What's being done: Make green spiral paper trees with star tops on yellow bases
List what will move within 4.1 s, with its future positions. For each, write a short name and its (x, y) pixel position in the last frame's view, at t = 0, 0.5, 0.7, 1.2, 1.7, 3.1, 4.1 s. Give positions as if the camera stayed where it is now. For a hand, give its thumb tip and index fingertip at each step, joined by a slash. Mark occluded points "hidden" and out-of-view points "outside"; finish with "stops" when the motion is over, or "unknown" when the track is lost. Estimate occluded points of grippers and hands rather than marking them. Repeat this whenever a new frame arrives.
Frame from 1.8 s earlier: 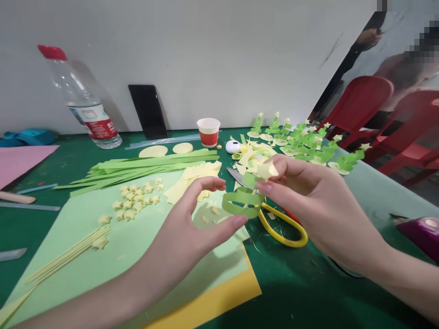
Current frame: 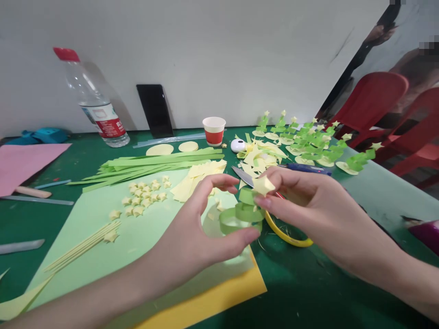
green spiral paper tree with star top: (246, 208) (251, 208) (249, 203) (263, 173) (265, 166) (292, 145) (286, 148)
left hand: (256, 230)/(238, 192) (253, 230)/(242, 201) (258, 234)/(242, 197) (175, 167)/(187, 176) (145, 158)/(144, 154) (191, 143)/(190, 141) (190, 147)/(190, 141)
right hand: (252, 198)/(271, 210) (257, 196)/(276, 212) (261, 191)/(276, 205) (272, 160)/(279, 177) (272, 155)/(286, 173) (299, 129)/(302, 140) (296, 131)/(298, 141)

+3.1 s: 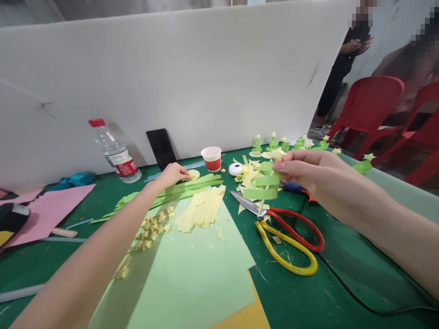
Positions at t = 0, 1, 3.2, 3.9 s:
green spiral paper tree with star top: (266, 179) (263, 182) (250, 215) (252, 225)
left hand: (193, 173)/(193, 170) (193, 176)/(193, 170) (227, 265)/(228, 274) (229, 263)/(232, 280)

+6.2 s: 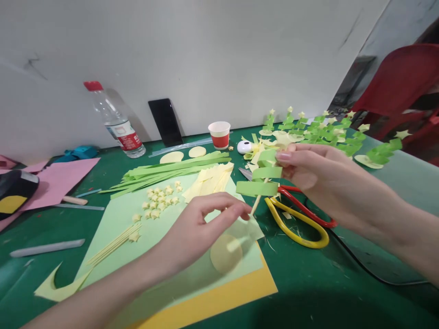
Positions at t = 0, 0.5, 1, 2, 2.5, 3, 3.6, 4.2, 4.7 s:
green spiral paper tree with star top: (265, 173) (261, 186) (260, 195) (229, 189) (227, 187) (226, 190) (219, 232) (218, 238) (219, 250)
blue hot glue gun: hidden hidden hidden hidden (337, 173) (337, 173) (331, 171) (315, 208) (285, 239)
left hand: (242, 206)/(250, 227) (257, 222)/(262, 251) (243, 204)/(224, 229) (218, 180)/(216, 183) (216, 174)/(214, 173) (219, 178)/(214, 189) (217, 222)/(213, 236) (215, 234)/(214, 244) (223, 243)/(219, 257)
right hand: (267, 159)/(296, 175) (259, 176)/(278, 180) (255, 188)/(268, 192) (249, 195)/(255, 197) (239, 219)/(256, 227) (245, 208)/(249, 212) (331, 173)/(337, 176) (313, 253)/(318, 220) (286, 277)/(308, 252)

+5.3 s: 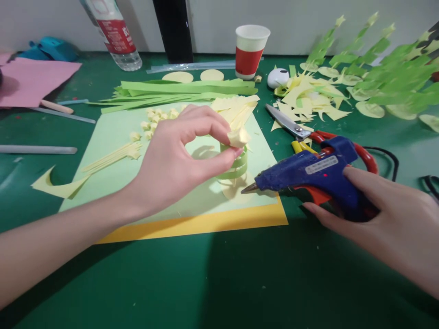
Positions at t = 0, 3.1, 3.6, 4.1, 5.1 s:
green spiral paper tree with star top: (234, 157) (250, 166) (251, 168) (252, 165) (251, 169)
blue hot glue gun: (317, 174) hidden hidden outside (408, 147)
left hand: (234, 151)/(235, 159) (240, 161)/(242, 172) (243, 162)/(241, 173) (245, 160)/(240, 172) (246, 163)/(247, 174)

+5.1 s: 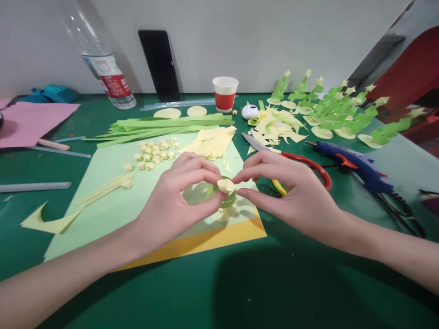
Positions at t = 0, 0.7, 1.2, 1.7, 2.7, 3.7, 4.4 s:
left hand: (222, 189)/(222, 198) (223, 193)/(222, 201) (202, 178)/(217, 172) (190, 203)/(213, 185) (203, 189)/(206, 188) (202, 182)/(200, 191) (199, 174)/(200, 188)
right hand: (240, 189)/(232, 192) (226, 196)/(228, 197) (230, 190)/(230, 196) (234, 192)/(231, 197) (235, 188)/(233, 194) (242, 185)/(240, 193) (237, 186)/(234, 191)

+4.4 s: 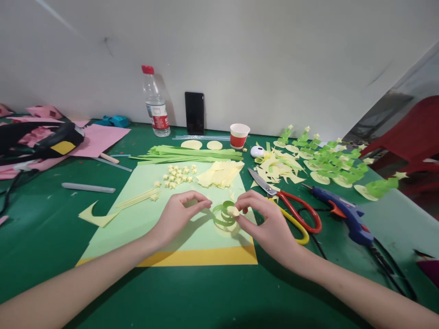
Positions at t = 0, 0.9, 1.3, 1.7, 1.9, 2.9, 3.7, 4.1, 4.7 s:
left hand: (211, 199)/(209, 210) (216, 243)/(220, 235) (218, 247)/(221, 241) (217, 246)/(221, 240) (217, 243)/(222, 238) (217, 243)/(222, 238) (216, 239)/(220, 239) (212, 237)/(214, 241) (211, 234)/(219, 227)

